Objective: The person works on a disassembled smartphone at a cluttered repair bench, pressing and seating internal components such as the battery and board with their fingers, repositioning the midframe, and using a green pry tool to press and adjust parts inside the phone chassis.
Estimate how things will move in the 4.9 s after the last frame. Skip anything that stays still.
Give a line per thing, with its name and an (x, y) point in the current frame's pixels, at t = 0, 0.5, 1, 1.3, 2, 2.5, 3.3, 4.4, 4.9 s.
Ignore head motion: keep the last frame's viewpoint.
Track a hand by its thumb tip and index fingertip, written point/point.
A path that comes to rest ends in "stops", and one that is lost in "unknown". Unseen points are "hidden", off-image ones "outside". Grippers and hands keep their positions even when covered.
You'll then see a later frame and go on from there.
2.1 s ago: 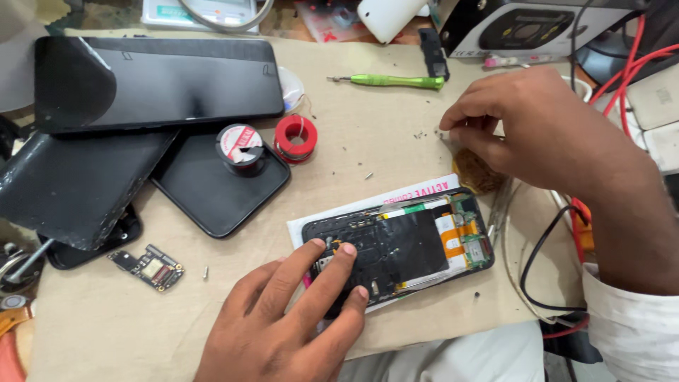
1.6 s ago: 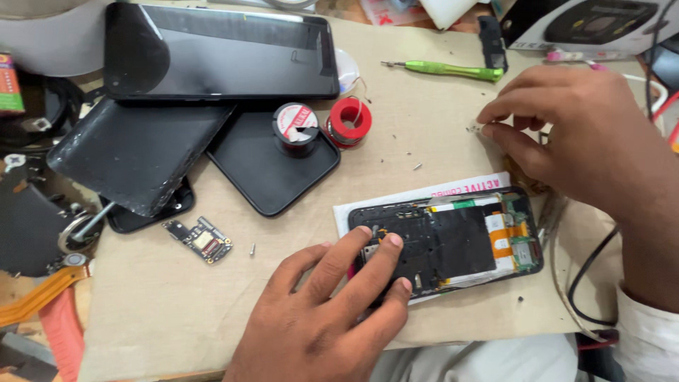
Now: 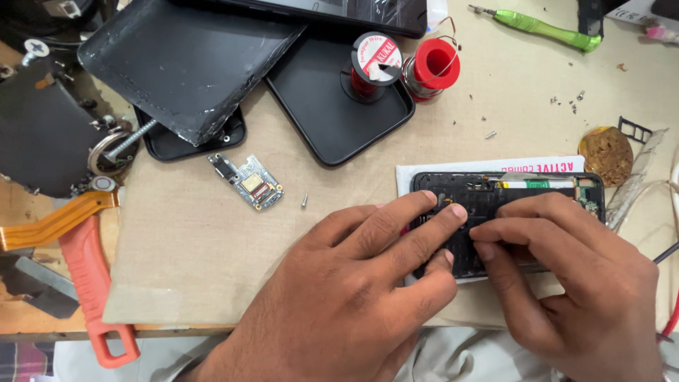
green precision screwdriver: (539, 28) (539, 28) (539, 28) (539, 28) (539, 28) (543, 29) (625, 107) (566, 276) (558, 318)
opened smartphone chassis: (505, 212) (502, 212) (509, 213) (501, 209) (509, 221) (513, 232) (514, 228) (509, 224) (512, 231)
left hand: (436, 291)/(421, 288) (431, 285)/(429, 280) (411, 308)/(430, 274) (411, 301)/(456, 225) (415, 304)/(456, 244) (405, 315)/(427, 266) (416, 320)/(432, 284) (421, 315)/(440, 287) (422, 310)/(441, 273)
right hand: (487, 244)/(491, 227) (487, 257)/(490, 245) (465, 281)/(474, 263) (473, 272)/(484, 254) (606, 229)/(612, 196) (565, 54)/(572, 27) (607, 124)/(598, 113) (545, 274)/(543, 255) (522, 285)/(562, 260)

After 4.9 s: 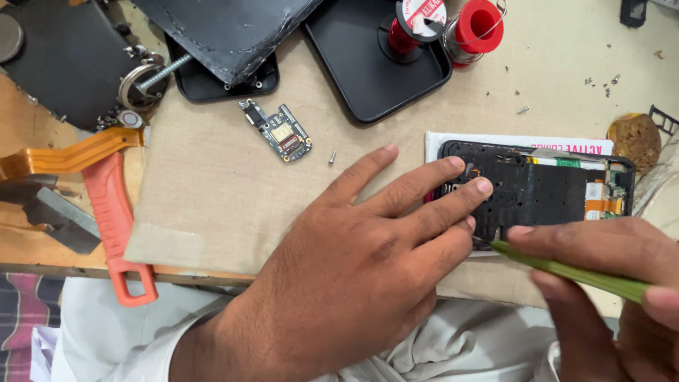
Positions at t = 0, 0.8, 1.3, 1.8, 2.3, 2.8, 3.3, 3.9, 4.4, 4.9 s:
green precision screwdriver: (578, 275) (571, 287) (671, 295) (598, 300) (572, 286) outside (562, 71) (603, 48) (551, 49) (577, 59)
opened smartphone chassis: (534, 199) (536, 197) (538, 198) (539, 197) (539, 199) (538, 201) (533, 201) (522, 208) stops
left hand: (435, 272)/(456, 238) (444, 251)/(459, 225) (438, 251)/(459, 225) (443, 255)/(461, 226) (437, 252)/(458, 227) (438, 256)/(455, 228) (479, 275)/(487, 195) (489, 261)/(486, 193) stops
right hand: (534, 256)/(581, 229) (524, 252)/(613, 245) (515, 252)/(619, 236) (533, 260)/(594, 235) (530, 265)/(575, 254) (619, 99)/(656, 77) (514, 95)/(538, 87) (536, 102)/(545, 95) (518, 103)/(519, 88) (541, 116)/(532, 101)

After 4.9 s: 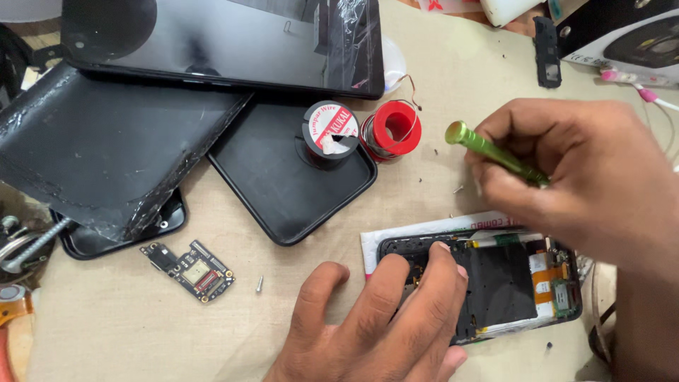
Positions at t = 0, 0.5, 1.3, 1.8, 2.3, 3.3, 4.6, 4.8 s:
green precision screwdriver: (499, 155) (474, 210) (477, 208) (454, 203) (475, 214) (456, 214) (530, 210) (496, 217)
opened smartphone chassis: (480, 286) (480, 288) (480, 292) (479, 293) (480, 294) (480, 297) stops
left hand: (457, 349)/(444, 277) (457, 353)/(443, 277) (462, 362)/(438, 290) (462, 364)/(442, 295) (463, 367)/(442, 302) (458, 363)/(441, 296) (461, 327)/(443, 293) (446, 336)/(445, 293)
right hand: (484, 179)/(474, 163) (479, 223)/(451, 204) (479, 220)/(454, 195) (464, 219)/(444, 191) (482, 226)/(445, 202) (456, 227)/(441, 198) (489, 216)/(467, 202) (481, 223)/(448, 211)

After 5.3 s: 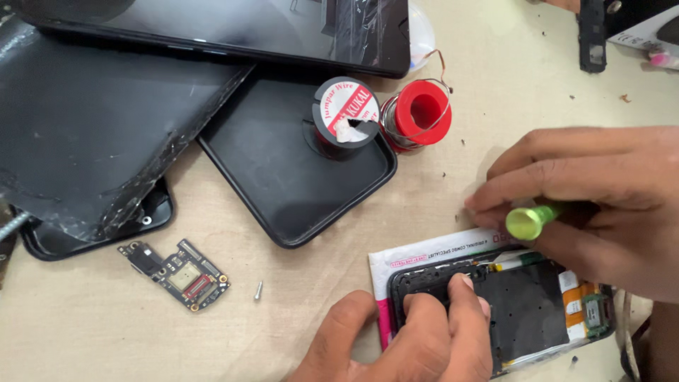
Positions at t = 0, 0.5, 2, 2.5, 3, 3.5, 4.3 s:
green precision screwdriver: (537, 218) (504, 232) (533, 272) (553, 291) (544, 300) (612, 209) (560, 229)
left hand: (457, 316)/(461, 301) (469, 315)/(465, 297) (471, 336)/(473, 308) (458, 328)/(468, 304) (465, 335)/(470, 305) (480, 323)/(471, 302) (473, 325)/(468, 308)
right hand: (506, 216)/(475, 201) (494, 234)/(463, 204) (526, 283)/(501, 251) (550, 305)/(509, 268) (539, 304)/(503, 268) (592, 214)/(564, 197) (620, 198)/(585, 183)

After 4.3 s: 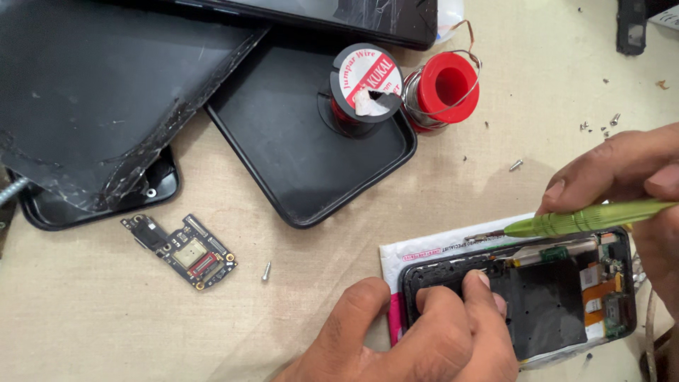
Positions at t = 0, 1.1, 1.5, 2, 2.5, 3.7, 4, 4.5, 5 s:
green precision screwdriver: (581, 221) (601, 220) (596, 221) (592, 239) (587, 246) (621, 280) (628, 272) (631, 270) (635, 271)
left hand: (485, 316)/(481, 298) (493, 328)/(486, 305) (483, 310)/(492, 285) (494, 296)/(471, 292) (496, 304)/(473, 291) (491, 321)/(481, 280) (502, 366)/(483, 283) (500, 366)/(479, 289) (497, 374)/(481, 288)
right hand: (650, 190)/(612, 173) (670, 160)/(650, 156) (668, 165)/(648, 157) (661, 198)/(629, 179) (634, 207)/(587, 212) (595, 297)/(592, 246) (571, 279)/(588, 218) (597, 279)/(578, 252) (569, 298)/(569, 262)

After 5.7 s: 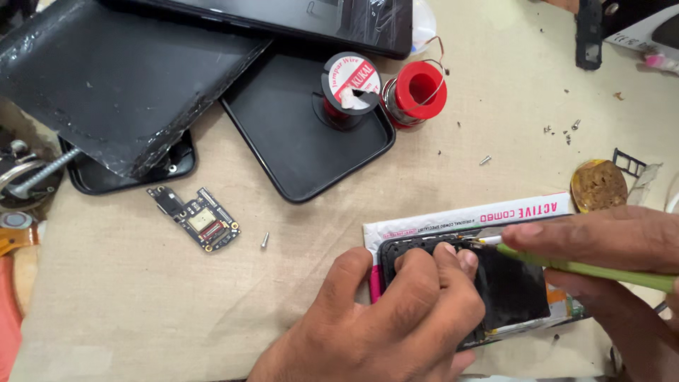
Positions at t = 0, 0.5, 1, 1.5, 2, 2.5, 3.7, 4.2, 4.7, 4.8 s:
green precision screwdriver: (589, 270) (595, 255) outside (501, 116) (455, 219) (467, 230) (480, 251) (570, 210) (565, 215) (566, 223)
opened smartphone chassis: (488, 283) (488, 284) (495, 290) (489, 279) (471, 286) (474, 288) (479, 290) (486, 276) stops
left hand: (474, 328)/(453, 258) (466, 350)/(459, 261) (412, 370)/(405, 299) (410, 312)/(407, 273) (423, 287)/(418, 310) (420, 283)/(420, 306) (424, 283)/(419, 306) (416, 286)/(419, 298) (413, 285)/(416, 302) (415, 288)/(418, 304)
right hand: (552, 273)/(539, 235) (545, 261)/(562, 230) (611, 100)/(606, 85) (475, 139)/(479, 114) (458, 231)/(445, 213) (471, 243)/(451, 220) (506, 242)/(471, 225) (577, 222)/(549, 199) (593, 230)/(559, 207) (594, 238)/(562, 211)

